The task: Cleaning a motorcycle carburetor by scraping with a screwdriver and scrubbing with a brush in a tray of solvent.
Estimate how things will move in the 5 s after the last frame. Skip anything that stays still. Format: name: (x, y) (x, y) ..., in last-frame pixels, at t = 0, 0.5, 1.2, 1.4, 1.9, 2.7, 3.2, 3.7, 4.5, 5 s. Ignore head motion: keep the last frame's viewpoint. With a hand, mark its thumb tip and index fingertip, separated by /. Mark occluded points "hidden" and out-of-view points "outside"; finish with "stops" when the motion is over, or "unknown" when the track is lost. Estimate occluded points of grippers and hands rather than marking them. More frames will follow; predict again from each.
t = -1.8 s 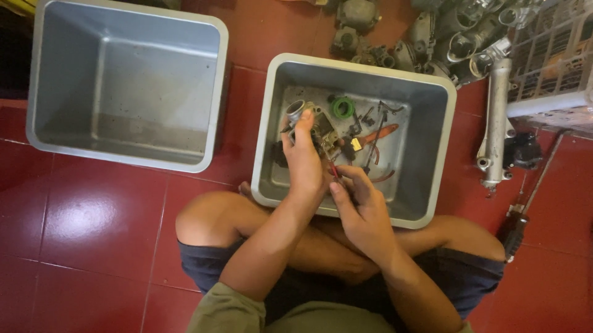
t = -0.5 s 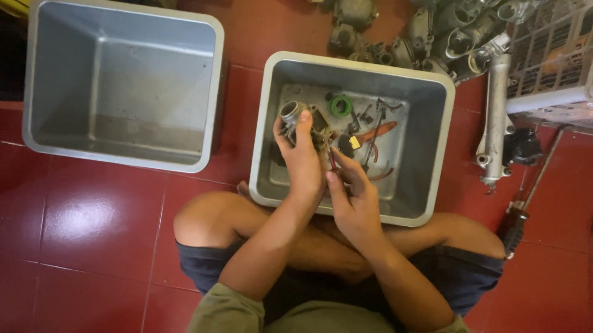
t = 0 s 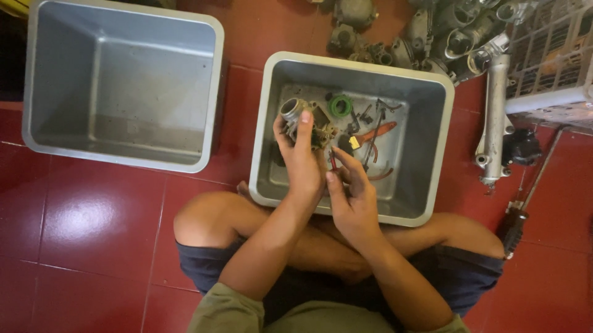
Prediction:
grey metal carburetor body: (308, 125) (307, 125) (309, 125) (310, 125) (307, 124) (296, 121) (302, 120) (322, 119) stops
small red-handled screwdriver: (333, 162) (332, 162) (335, 162) (334, 162) (334, 162) (342, 156) (346, 156) (358, 165) (362, 156) (359, 150)
left hand: (306, 110)/(284, 109) (308, 107)/(288, 107) (312, 109)/(290, 106) (314, 105)/(290, 107) (310, 110)/(285, 109) (318, 115)/(282, 105) (330, 114)/(292, 103) (349, 122)/(316, 97) (336, 108)/(313, 102) (318, 100)/(316, 113)
right hand: (329, 174)/(331, 147) (327, 176)/(330, 147) (331, 179)/(331, 146) (330, 176)/(333, 147) (330, 176)/(332, 148) (348, 166)/(341, 143) (345, 168)/(345, 144) (365, 174)/(353, 159) (362, 162)/(357, 147) (356, 161)/(359, 146)

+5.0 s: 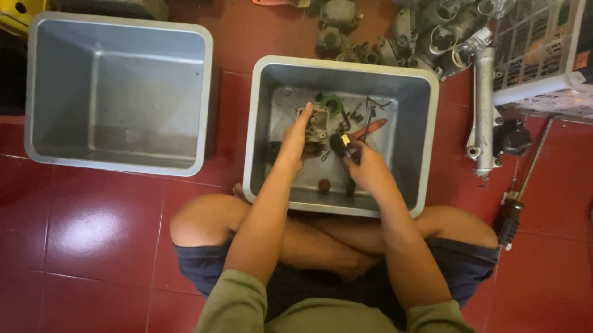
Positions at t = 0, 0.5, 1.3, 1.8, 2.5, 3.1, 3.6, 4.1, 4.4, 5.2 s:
grey metal carburetor body: (315, 126) (310, 117) (318, 120) (297, 111) (306, 110) (330, 127) (336, 131) (335, 128) (335, 128) (317, 137)
orange-handled brush: (359, 134) (359, 134) (359, 134) (363, 126) (363, 124) stops
left hand: (309, 103)/(309, 117) (293, 105)/(310, 110) (302, 103)/(303, 100) (283, 94)/(281, 102) (293, 94)/(295, 96) (318, 117)/(322, 103) (322, 119)/(330, 109) (323, 124)/(325, 104) (322, 124)/(325, 106) (291, 113)/(341, 119)
right hand: (349, 161)/(351, 146) (330, 170)/(325, 155) (335, 167)/(331, 167) (345, 155)/(344, 148) (337, 136)/(340, 137) (356, 155)/(361, 147) (346, 161)/(352, 150) (355, 153)/(359, 145) (361, 150)/(362, 143) (353, 158)/(358, 150)

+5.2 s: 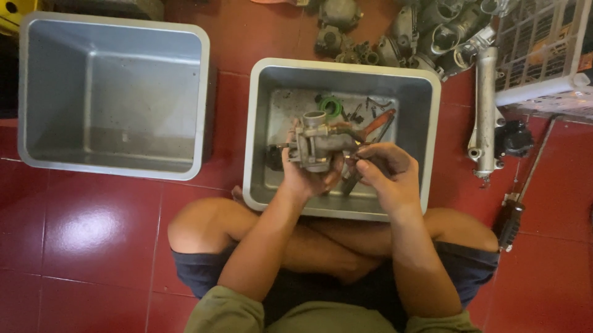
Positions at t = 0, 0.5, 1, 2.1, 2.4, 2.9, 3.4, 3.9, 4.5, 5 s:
grey metal carburetor body: (317, 143) (315, 127) (306, 124) (296, 108) (300, 114) (313, 118) (323, 126) (328, 142) stops
thin metal pin tool: hidden hidden hidden hidden hidden hidden (364, 136) (347, 149) stops
left hand: (290, 118)/(341, 125) (309, 107)/(301, 102) (294, 112)/(296, 106) (274, 104)/(271, 94) (275, 105)/(276, 93) (294, 109)/(305, 113) (303, 116)/(314, 110) (310, 128)/(311, 118) (313, 129)/(314, 120) (316, 127)/(312, 116)
right hand: (354, 165)/(359, 156) (357, 145)/(361, 140) (351, 161)/(350, 155) (361, 128)/(364, 121) (356, 126)/(359, 113) (351, 127)/(356, 116) (366, 141)/(373, 139) (352, 156)/(354, 155) (352, 153)/(353, 149) (353, 154)/(353, 146)

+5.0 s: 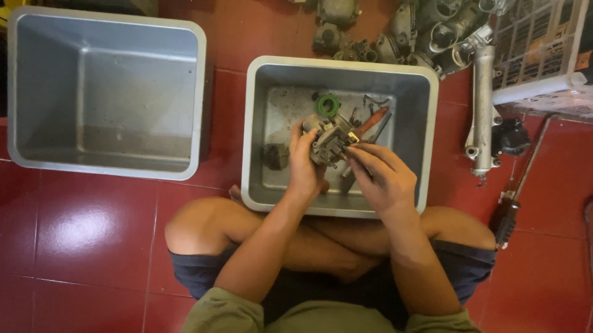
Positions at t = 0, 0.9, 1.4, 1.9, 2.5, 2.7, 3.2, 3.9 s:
grey metal carburetor body: (329, 141) (331, 142) (331, 142) (329, 141) (312, 134) (312, 134) (319, 134) (306, 130)
thin metal pin tool: (347, 150) (348, 150) (348, 152) (348, 152) (356, 154) (344, 161) (334, 159) (348, 159)
left hand: (313, 128)/(309, 117) (316, 127)/(311, 116) (316, 126)/(308, 116) (317, 125)/(303, 113) (292, 122)/(298, 120) (293, 122)/(302, 119) (303, 127)/(298, 116) (287, 118)/(297, 115)
right hand: (352, 156)/(351, 148) (355, 156)/(351, 148) (354, 157)/(350, 150) (353, 155)/(352, 149) (364, 158)/(365, 154) (351, 166)/(351, 161) (341, 161)/(340, 160) (353, 163)/(356, 161)

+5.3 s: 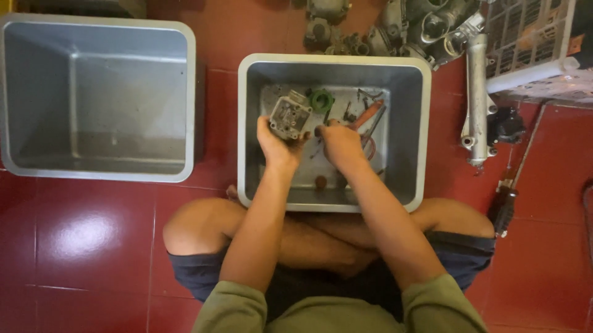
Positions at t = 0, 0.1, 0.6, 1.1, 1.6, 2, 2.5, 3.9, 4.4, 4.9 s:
grey metal carburetor body: (290, 117) (291, 117) (292, 116) (308, 119) (307, 123) (308, 126) (315, 125) (313, 134) (316, 133) (317, 132)
orange-handled brush: (359, 122) (359, 122) (359, 122) (359, 122) (351, 134) stops
left hand: (271, 109)/(280, 112) (273, 108)/(280, 109) (273, 111)/(280, 108) (289, 107)/(297, 111) (286, 102)/(300, 108) (289, 108)/(301, 107) (298, 113)/(301, 115) (291, 114)/(309, 113) (293, 115)/(306, 116) (297, 123)/(302, 109)
right hand: (329, 137)/(322, 135) (328, 137)/(320, 136) (349, 148)/(350, 140) (385, 133)/(386, 123) (349, 159)/(348, 149) (351, 152)/(351, 145) (354, 141)/(357, 136) (354, 157)/(349, 162) (360, 153)/(353, 165) (346, 163)/(350, 165)

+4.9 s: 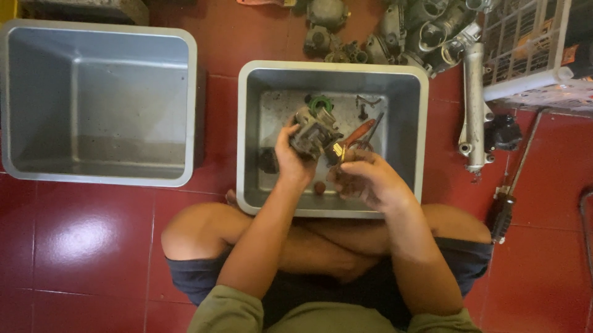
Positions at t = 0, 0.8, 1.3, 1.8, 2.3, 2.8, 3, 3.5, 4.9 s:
grey metal carburetor body: (314, 133) (313, 130) (310, 129) (310, 129) (304, 129) (308, 131) (301, 129) (305, 128) (321, 144)
left hand: (294, 125)/(299, 111) (295, 131)/(291, 100) (292, 128)/(287, 100) (293, 123)/(289, 110) (281, 116)/(294, 118) (285, 114)/(294, 123) (277, 112)/(292, 121) (279, 113)/(296, 120) (297, 124)/(310, 120)
right hand: (342, 164)/(346, 166) (339, 164)/(342, 159) (332, 159)/(337, 155) (337, 153)/(341, 146) (365, 137)/(367, 136) (352, 147)/(352, 142) (349, 135)/(351, 133) (344, 130)/(342, 124) (348, 160)/(361, 157)

